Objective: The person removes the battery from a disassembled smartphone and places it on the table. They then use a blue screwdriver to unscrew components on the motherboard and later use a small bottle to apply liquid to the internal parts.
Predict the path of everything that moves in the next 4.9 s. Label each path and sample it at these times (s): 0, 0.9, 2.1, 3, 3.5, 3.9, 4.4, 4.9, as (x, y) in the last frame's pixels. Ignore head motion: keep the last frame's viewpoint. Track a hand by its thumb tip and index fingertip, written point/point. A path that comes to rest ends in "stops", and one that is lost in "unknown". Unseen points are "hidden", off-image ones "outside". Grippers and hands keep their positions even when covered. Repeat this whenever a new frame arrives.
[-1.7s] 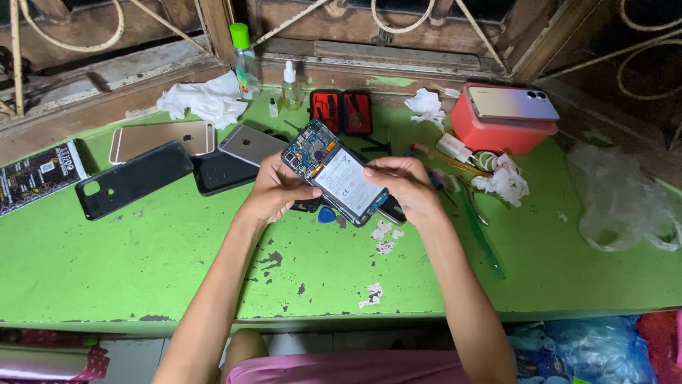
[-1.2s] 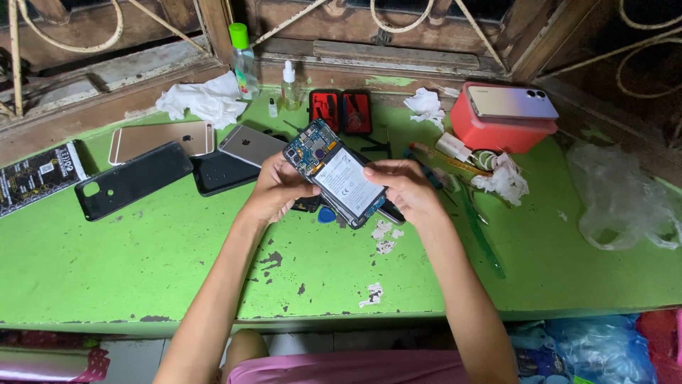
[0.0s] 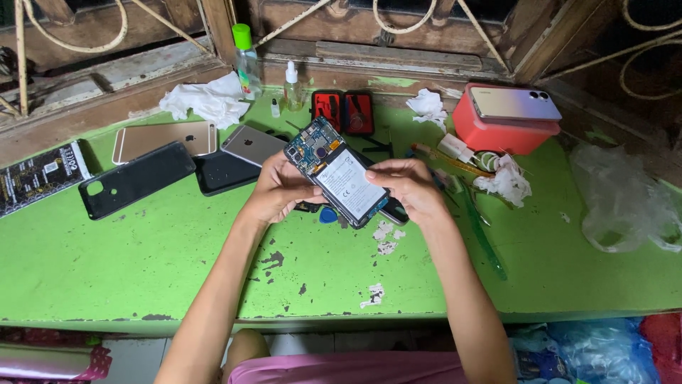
right hand: (366, 181)/(366, 172) (361, 188)/(365, 178) (358, 178)/(367, 165) (348, 186)/(321, 181) (334, 188)/(328, 186) (329, 202)/(328, 187) (329, 195)/(352, 149) (328, 194)/(357, 146)

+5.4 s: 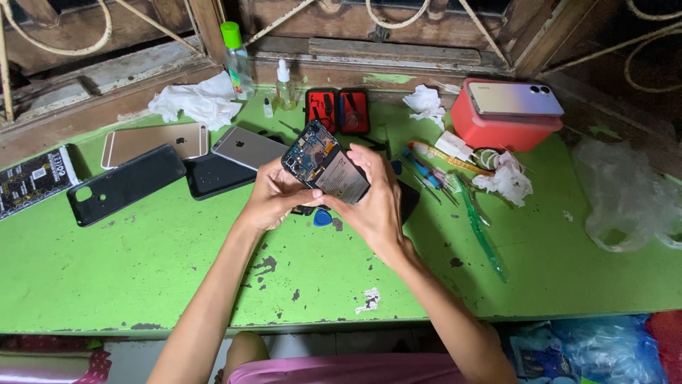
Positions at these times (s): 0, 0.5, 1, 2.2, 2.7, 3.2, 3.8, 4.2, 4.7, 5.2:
disassembled smartphone: (327, 171) (327, 172) (325, 170) (325, 174) (322, 182) (322, 184) (323, 188) (324, 190) (320, 190) (317, 189)
phone battery: (342, 179) (340, 179) (341, 185) (373, 166) (389, 171) (388, 181) stops
left hand: (316, 198)/(313, 166) (316, 200)/(315, 167) (320, 197)/(314, 166) (302, 190)/(300, 165) (305, 183)/(306, 156) (303, 188)/(307, 164) (303, 194)/(306, 169) (299, 194)/(302, 171) (306, 189)/(308, 166) (308, 185)/(307, 164)
right hand: (322, 200)/(354, 147) (319, 200)/(344, 149) (311, 183)/(321, 163) (367, 133)/(368, 131) (379, 141)/(386, 145) (380, 153)/(391, 156) (384, 157)/(395, 157) (382, 158)/(390, 160) stops

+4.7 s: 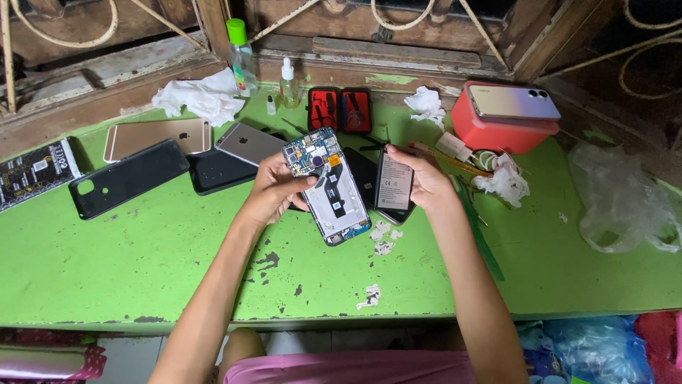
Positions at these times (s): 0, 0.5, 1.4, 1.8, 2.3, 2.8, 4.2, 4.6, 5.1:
disassembled smartphone: (326, 186) (323, 185) (318, 187) (314, 183) (294, 168) (298, 169) (318, 184) stops
phone battery: (394, 181) (394, 180) (396, 181) (414, 171) (419, 170) (402, 188) (388, 192) stops
left hand: (312, 184)/(314, 162) (314, 180)/(313, 160) (323, 187)/(312, 156) (321, 185)/(306, 151) (292, 163)/(278, 139) (296, 163)/(280, 143) (327, 186)/(314, 157) (327, 188)/(316, 161) (326, 191)/(319, 163)
right hand: (387, 154)/(393, 156) (387, 153)/(391, 155) (388, 153)/(395, 156) (409, 139)/(412, 146) (406, 139)/(414, 144) (395, 156)/(405, 152) (398, 165)/(400, 160) stops

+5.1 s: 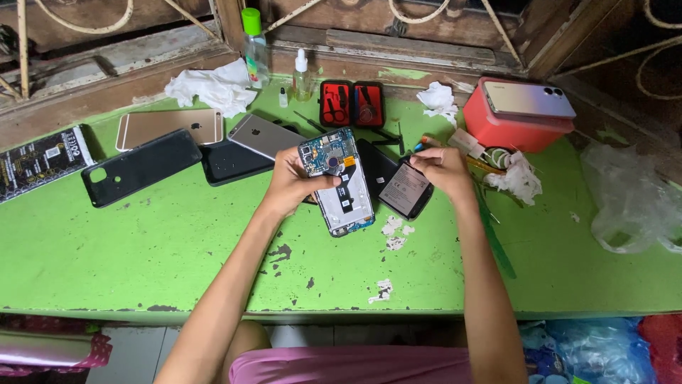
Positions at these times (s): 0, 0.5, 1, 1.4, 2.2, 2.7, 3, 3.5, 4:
disassembled smartphone: (337, 181) (338, 183) (339, 184) (342, 188) (354, 203) stops
left hand: (341, 186)/(334, 158) (346, 188)/(338, 163) (345, 189)/(337, 166) (348, 190)/(342, 164) (348, 196)/(356, 172) (347, 196)/(356, 169) stops
right hand: (413, 163)/(414, 156) (416, 157)/(414, 148) (431, 144)/(429, 137) (415, 132)/(417, 123) (360, 176)/(361, 149) (359, 183)/(364, 147) (362, 183)/(364, 149) (360, 183)/(362, 148) (360, 182)/(372, 138)

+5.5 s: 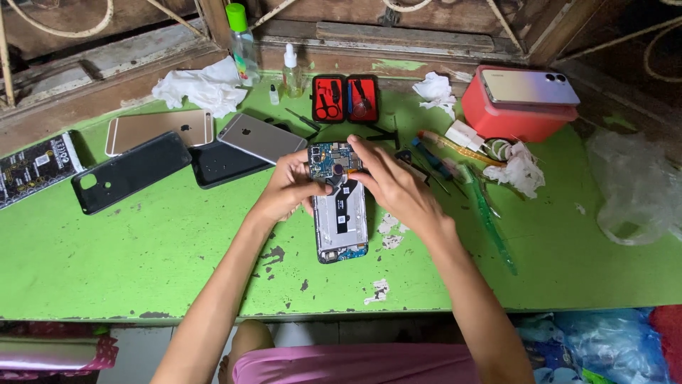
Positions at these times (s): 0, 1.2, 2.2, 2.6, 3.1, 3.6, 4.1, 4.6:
disassembled smartphone: (339, 202) (335, 196) (345, 185) (344, 186) (327, 166) (319, 144) (314, 155) (309, 152)
left hand: (330, 191)/(337, 156) (328, 187)/(337, 153) (345, 187)/(342, 161) (347, 183)/(342, 157) (318, 161)/(311, 141) (302, 154)/(289, 137) (343, 184)/(337, 154) (331, 188)/(325, 167)
right hand: (358, 177)/(351, 140) (352, 177)/(363, 133) (340, 173)/(352, 162) (344, 168)/(351, 161) (355, 164)/(359, 140) (365, 158)/(367, 143) (357, 156)/(361, 139) (462, 157)/(454, 154)

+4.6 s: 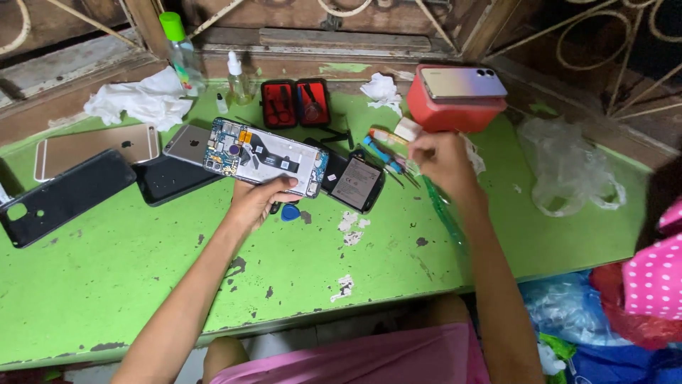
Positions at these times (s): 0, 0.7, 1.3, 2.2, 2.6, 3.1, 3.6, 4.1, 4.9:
blue screwdriver: (385, 156) (387, 138) (409, 133) (366, 128) (358, 139) (362, 143) (365, 143) (364, 142) (359, 147)
left hand: (292, 192)/(284, 172) (302, 185)/(295, 163) (298, 187)/(293, 165) (300, 191)/(296, 174) (310, 185)/(305, 166) (311, 187)/(306, 167) (313, 186)/(307, 167) (314, 186)/(309, 166) (304, 188)/(300, 162)
right hand: (413, 151)/(406, 149) (405, 163)/(404, 162) (392, 150)/(414, 134) (369, 160)/(361, 144) (344, 164)/(344, 160) (338, 164)/(346, 156) (339, 163)/(347, 156) (336, 169)/(347, 158) (334, 183)/(340, 155)

